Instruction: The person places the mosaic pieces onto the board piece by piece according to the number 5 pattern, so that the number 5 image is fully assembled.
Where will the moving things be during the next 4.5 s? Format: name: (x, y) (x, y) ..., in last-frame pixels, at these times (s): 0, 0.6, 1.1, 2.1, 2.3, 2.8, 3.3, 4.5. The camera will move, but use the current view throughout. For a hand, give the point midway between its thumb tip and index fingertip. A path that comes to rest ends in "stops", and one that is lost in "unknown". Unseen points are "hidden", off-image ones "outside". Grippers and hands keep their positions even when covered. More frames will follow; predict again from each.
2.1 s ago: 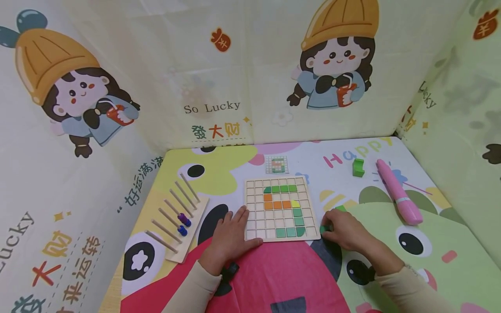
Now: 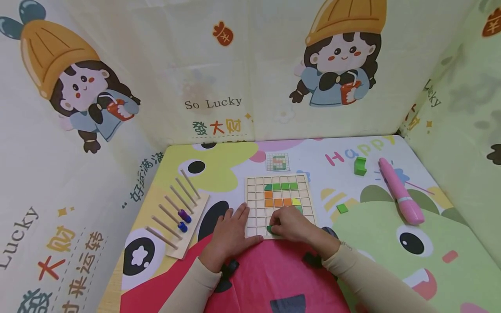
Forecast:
light green square mosaic piece: (342, 209) (342, 209) (342, 208) (341, 208) (339, 208) (318, 212) (278, 216) hidden
right hand: (272, 231) (279, 227) (311, 215) (346, 213) (345, 211) (319, 215) (279, 219) unknown

